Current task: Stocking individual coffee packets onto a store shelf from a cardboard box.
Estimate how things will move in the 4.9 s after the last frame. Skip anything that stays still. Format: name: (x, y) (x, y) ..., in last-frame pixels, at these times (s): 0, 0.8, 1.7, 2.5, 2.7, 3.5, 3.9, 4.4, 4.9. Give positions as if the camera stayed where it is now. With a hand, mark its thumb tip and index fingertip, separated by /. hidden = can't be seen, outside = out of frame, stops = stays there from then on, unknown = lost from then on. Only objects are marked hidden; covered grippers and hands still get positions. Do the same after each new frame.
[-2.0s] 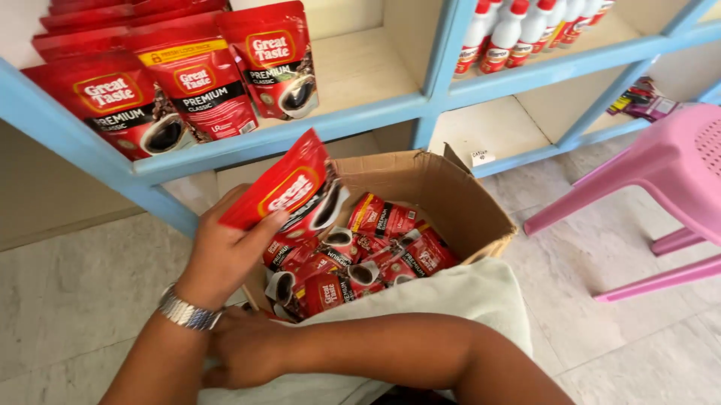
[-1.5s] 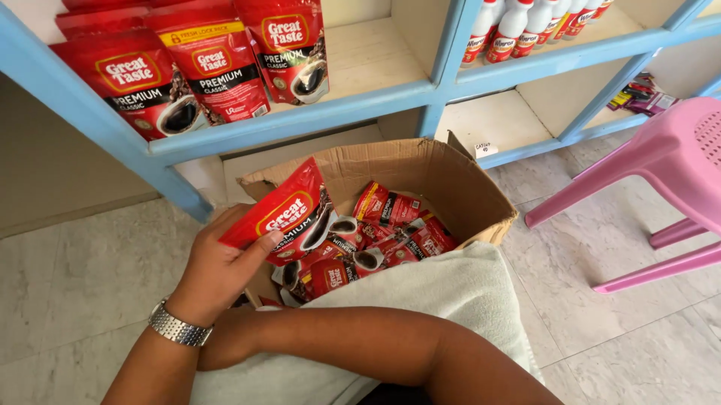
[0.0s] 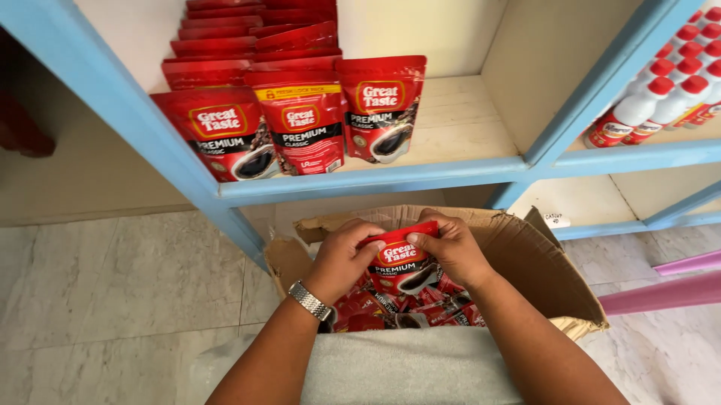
red Great Taste coffee pouch: (400, 259) (386, 261) (382, 242) (384, 138) (384, 125) (377, 116) (378, 118) (393, 117) (389, 109)
red Great Taste coffee pouch: (381, 110) (381, 110) (381, 110) (381, 110) (381, 110) (378, 59) (392, 59) (380, 62) (376, 56)
left hand: (382, 243)/(381, 235) (373, 247)/(370, 242) (353, 229)/(357, 215) (361, 191)/(336, 144) (370, 194)/(358, 152) (382, 202)/(377, 160) (383, 209)/(383, 170) stops
right hand: (410, 239)/(417, 244) (407, 239)/(411, 241) (401, 254)/(394, 247) (399, 155)/(401, 145) (398, 145)/(404, 143) (375, 163)/(403, 110) (403, 130)/(402, 110) (417, 128)/(416, 116) (383, 161)/(414, 113)

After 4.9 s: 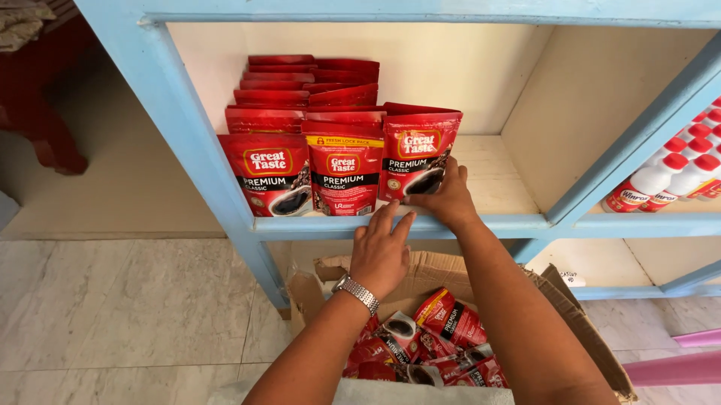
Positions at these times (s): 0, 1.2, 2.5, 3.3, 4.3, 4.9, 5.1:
red Great Taste coffee pouch: (417, 155) (413, 145) (400, 116) (405, 125) stops
red Great Taste coffee pouch: (412, 110) (418, 101) (405, 71) (401, 77) hidden hidden hidden
left hand: (405, 251)/(411, 214) (422, 221)/(415, 191) (418, 185)/(402, 150) (420, 195)/(418, 160) (413, 351)/(423, 341) (390, 289)/(402, 269) (377, 291)/(388, 277)
right hand: (406, 202)/(438, 159) (412, 184)/(433, 161) (411, 148)/(426, 120) (417, 147)/(444, 126) (457, 308)/(455, 302) (343, 296)/(339, 293) (337, 280)/(342, 287)

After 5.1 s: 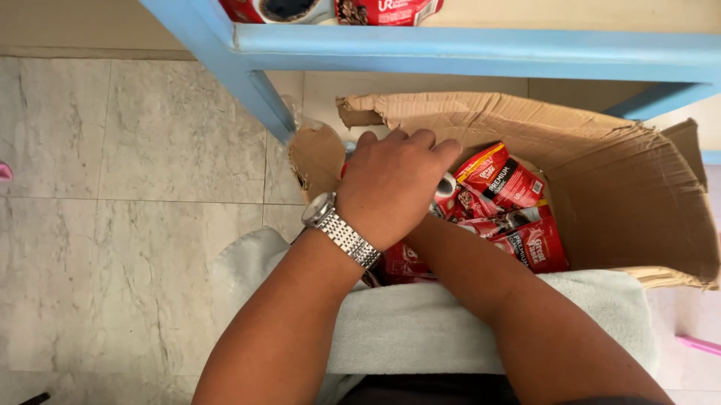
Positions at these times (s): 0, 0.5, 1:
red Great Taste coffee pouch: hidden (466, 182) (554, 117)
left hand: (427, 172)/(445, 154) (430, 167)/(441, 152) (474, 138)/(481, 69)
right hand: (365, 149)/(371, 158) (489, 175)/(493, 165) (631, 142)/(645, 138)

